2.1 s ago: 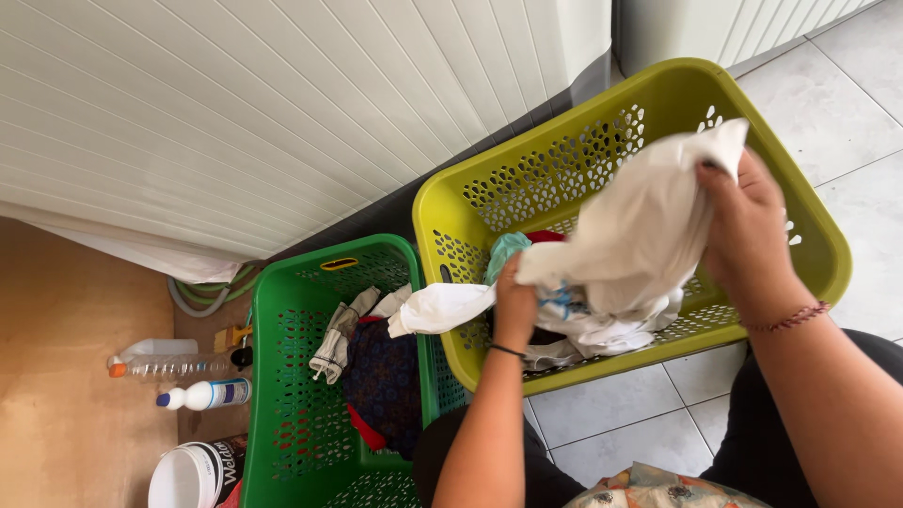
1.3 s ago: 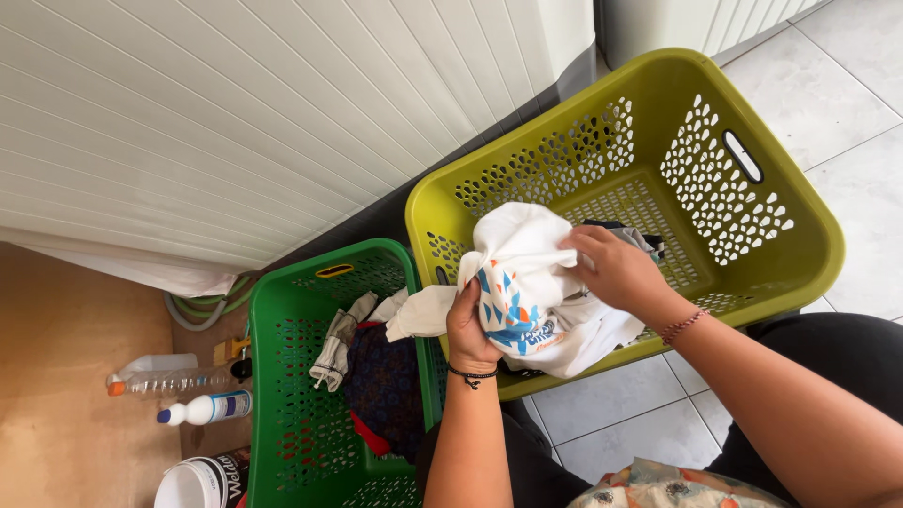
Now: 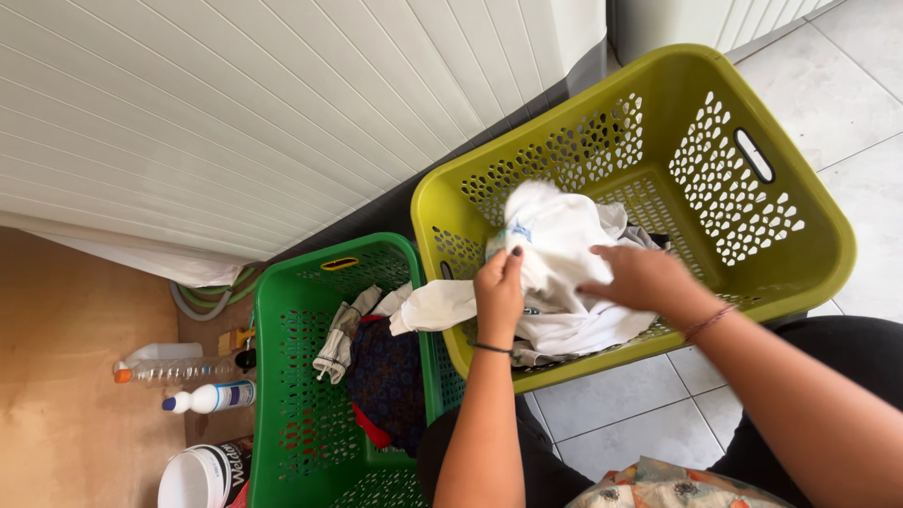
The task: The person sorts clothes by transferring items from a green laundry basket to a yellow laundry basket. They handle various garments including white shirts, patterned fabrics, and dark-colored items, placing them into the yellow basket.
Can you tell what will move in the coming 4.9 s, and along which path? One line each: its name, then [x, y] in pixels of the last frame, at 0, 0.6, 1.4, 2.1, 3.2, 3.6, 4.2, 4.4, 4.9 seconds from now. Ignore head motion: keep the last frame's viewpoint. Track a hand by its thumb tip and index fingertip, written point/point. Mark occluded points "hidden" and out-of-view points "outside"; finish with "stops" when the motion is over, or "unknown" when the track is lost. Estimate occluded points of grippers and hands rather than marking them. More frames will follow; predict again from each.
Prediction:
white shirt with blue and orange print: [560, 268] [632, 243] [596, 250] [609, 253] [582, 281] [596, 274] [591, 274] [590, 261] [570, 272]
left hand: [521, 253]/[523, 265] [499, 263]/[504, 253] [511, 263]/[492, 234] [510, 255]/[517, 243] [527, 263]/[524, 264] [558, 270]/[534, 251] [537, 262]/[544, 267] [532, 262]/[540, 268] [520, 258]/[522, 248]
right hand: [583, 286]/[596, 251] [784, 125]/[767, 135] [671, 172]/[661, 175] [665, 183]/[652, 197] [593, 266]/[588, 257] [625, 246]/[616, 241] [611, 232]/[611, 223] [573, 275]/[569, 266] [587, 262]/[586, 258]

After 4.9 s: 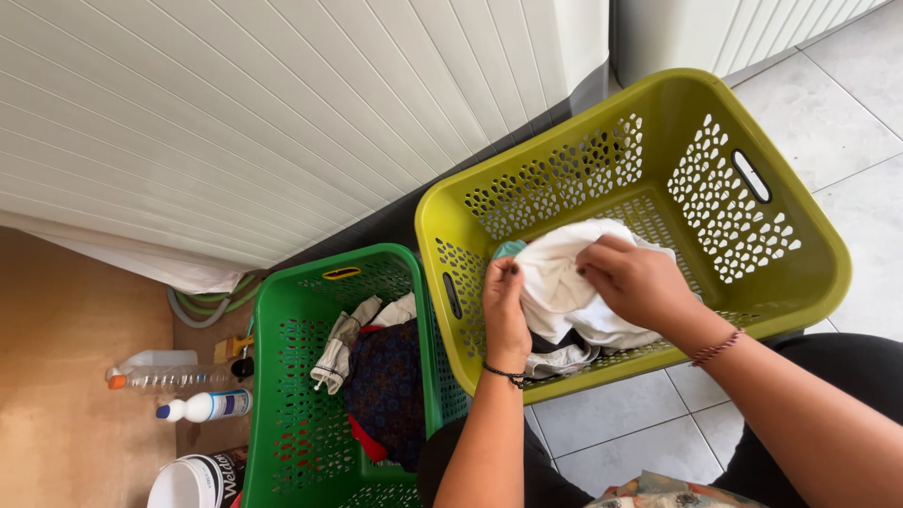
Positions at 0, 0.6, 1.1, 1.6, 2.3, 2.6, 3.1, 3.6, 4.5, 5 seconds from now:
white shirt with blue and orange print: [571, 282] [610, 289] [595, 287] [589, 278] [581, 278] [596, 284] [602, 252] [570, 267] [585, 264] [616, 265]
left hand: [522, 268]/[523, 259] [582, 290]/[565, 263] [526, 266]/[528, 266] [543, 273]/[544, 269] [555, 301]/[532, 250] [609, 317]/[592, 287] [484, 275]/[464, 245] [534, 268]/[541, 261] [540, 280]/[545, 293] [586, 311]/[547, 251]
right hand: [588, 272]/[588, 268] [621, 261]/[615, 255] [619, 241]/[618, 240] [594, 290]/[585, 259] [594, 270]/[595, 265] [624, 261]/[615, 265] [722, 179]/[706, 193] [580, 261]/[576, 238] [577, 287]/[587, 289] [654, 221]/[653, 213]

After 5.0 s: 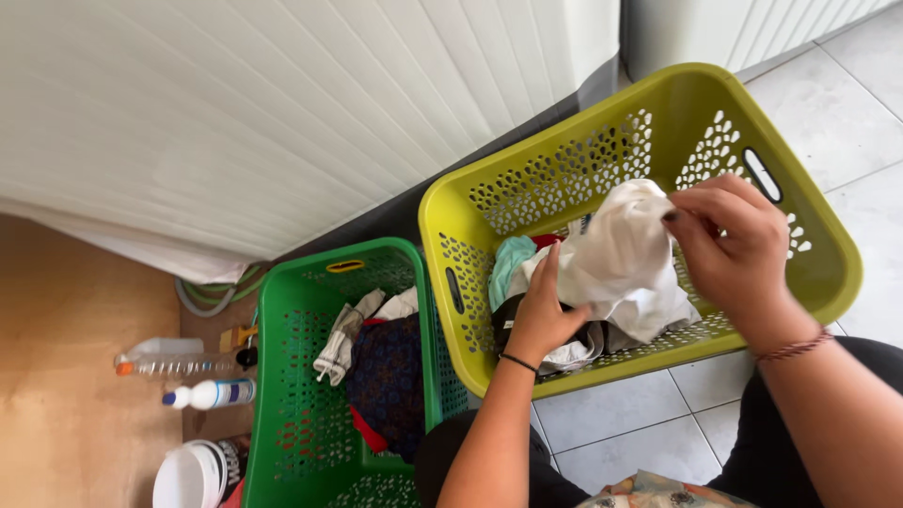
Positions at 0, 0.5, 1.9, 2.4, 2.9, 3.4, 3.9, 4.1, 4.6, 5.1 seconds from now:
white shirt with blue and orange print: [624, 261] [602, 254] [595, 261] [588, 275] [603, 273] [575, 270] [583, 263] [584, 260] [594, 265] [599, 276]
left hand: [591, 307]/[554, 246] [544, 265]/[554, 257] [551, 274]/[543, 257] [591, 307]/[562, 241] [551, 275]/[547, 257] [531, 265]/[535, 259] [533, 263]/[539, 259] [522, 260]/[533, 255] [591, 302]/[561, 245] [533, 287]/[547, 272]
right hand: [663, 217]/[663, 209] [580, 301]/[579, 294] [591, 286]/[590, 278] [600, 275]/[595, 265] [641, 237]/[636, 231] [577, 280]/[579, 272] [573, 294]/[576, 287] [569, 291]/[570, 283] [583, 277]/[581, 268] [633, 227]/[627, 223]

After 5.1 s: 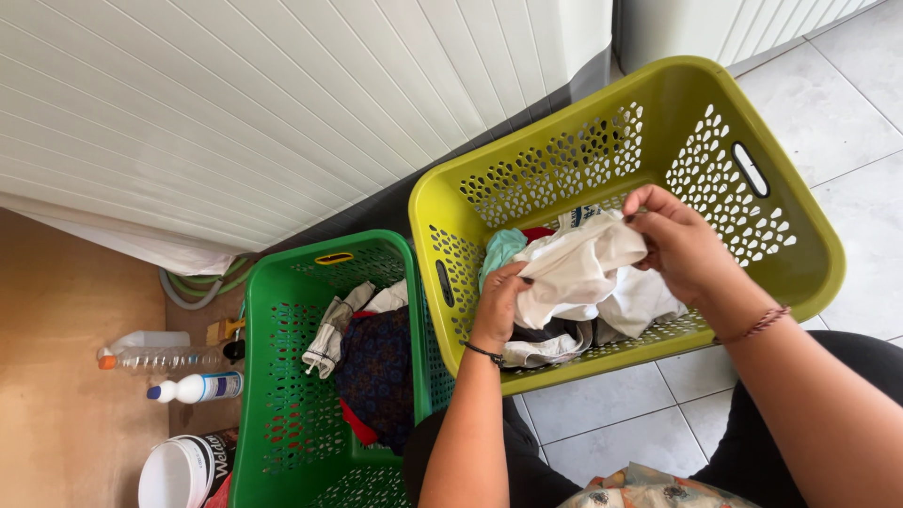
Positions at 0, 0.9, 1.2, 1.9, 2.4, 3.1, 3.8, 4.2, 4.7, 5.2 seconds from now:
white shirt with blue and orange print: [593, 271] [564, 280] [563, 276] [569, 277] [573, 272] [597, 253] [633, 231] [611, 226] [608, 255] [684, 275]
left hand: [526, 281]/[540, 267] [518, 280]/[544, 250] [507, 279]/[533, 251] [517, 284]/[538, 263] [541, 288]/[557, 279] [606, 277]/[616, 259] [553, 273]/[546, 252] [499, 244]/[500, 223] [571, 278]/[565, 226] [585, 277]/[591, 253]
right hand: [627, 222]/[622, 218] [580, 271]/[561, 255] [589, 252]/[583, 241] [587, 244]/[593, 255] [571, 261]/[565, 261] [592, 260]/[578, 253] [735, 154]/[704, 133] [708, 177]/[730, 177] [600, 272]/[590, 241] [741, 264]/[717, 279]

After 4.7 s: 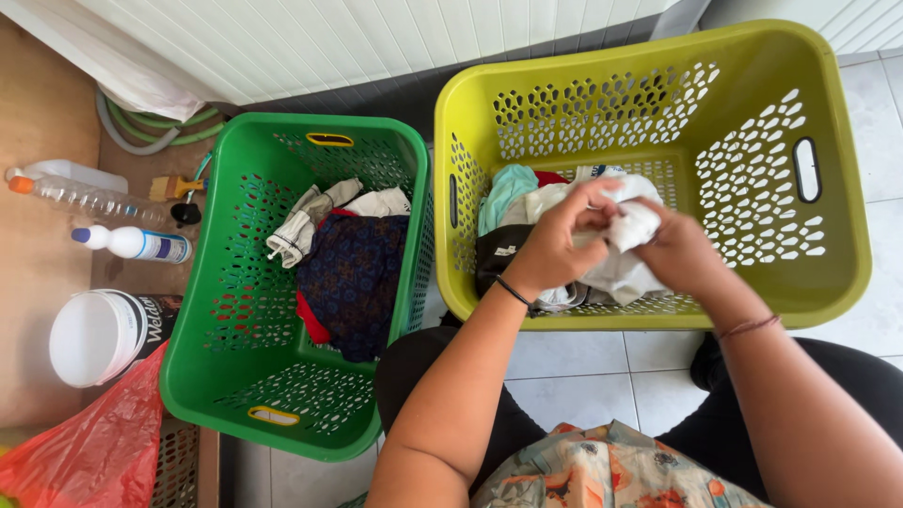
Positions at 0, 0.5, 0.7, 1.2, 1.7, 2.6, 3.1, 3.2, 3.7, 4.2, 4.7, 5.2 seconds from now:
white shirt with blue and orange print: [621, 233] [691, 270] [676, 210] [599, 211] [578, 185] stops
dark blue patterned garment: [353, 279] [353, 279] [353, 279] [353, 279] [353, 279] [387, 262] [381, 263] [383, 267] [515, 301] [650, 264] [714, 297] [636, 280]
left hand: [603, 242]/[618, 184] [598, 248]/[611, 225] [562, 186]/[567, 169] [577, 226]/[575, 157] [339, 217]/[328, 195] [416, 324]/[414, 310] [358, 264]/[361, 266] [337, 247]/[340, 247] [503, 196]/[518, 162] [567, 230]/[571, 206] [717, 242]/[718, 124] [627, 190]/[644, 170]
right hand: [624, 246]/[620, 211] [821, 267]/[783, 277] [793, 191]/[796, 162] [641, 256]/[634, 215] [641, 273]/[626, 243] [659, 337]/[649, 308] unknown

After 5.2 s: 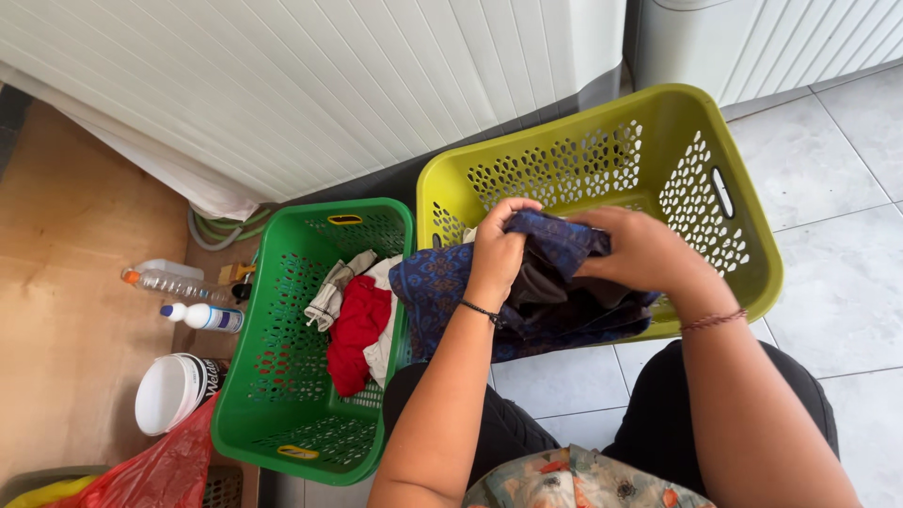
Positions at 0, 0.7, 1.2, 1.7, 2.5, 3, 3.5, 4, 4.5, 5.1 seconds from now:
dark blue patterned garment: [543, 289] [537, 280] [540, 278] [536, 282] [532, 291] [560, 270] [535, 283] [559, 273] [567, 275] [615, 272]
left hand: [533, 225]/[541, 209] [536, 242]/[536, 222] [520, 228]/[525, 213] [517, 232]/[526, 224] [486, 216]/[513, 223] [499, 264]/[492, 240] [471, 255]/[475, 230] [525, 233]/[519, 199] [544, 217]/[547, 190] [558, 230]/[535, 192]
right hand: [584, 259]/[574, 223] [585, 243]/[574, 219] [594, 227]/[595, 192] [551, 274]/[561, 255] [556, 277]/[542, 262] [689, 180]/[702, 175] [646, 211]/[668, 156] [638, 197]/[639, 182] [603, 257]/[618, 178] [691, 189]/[691, 176]

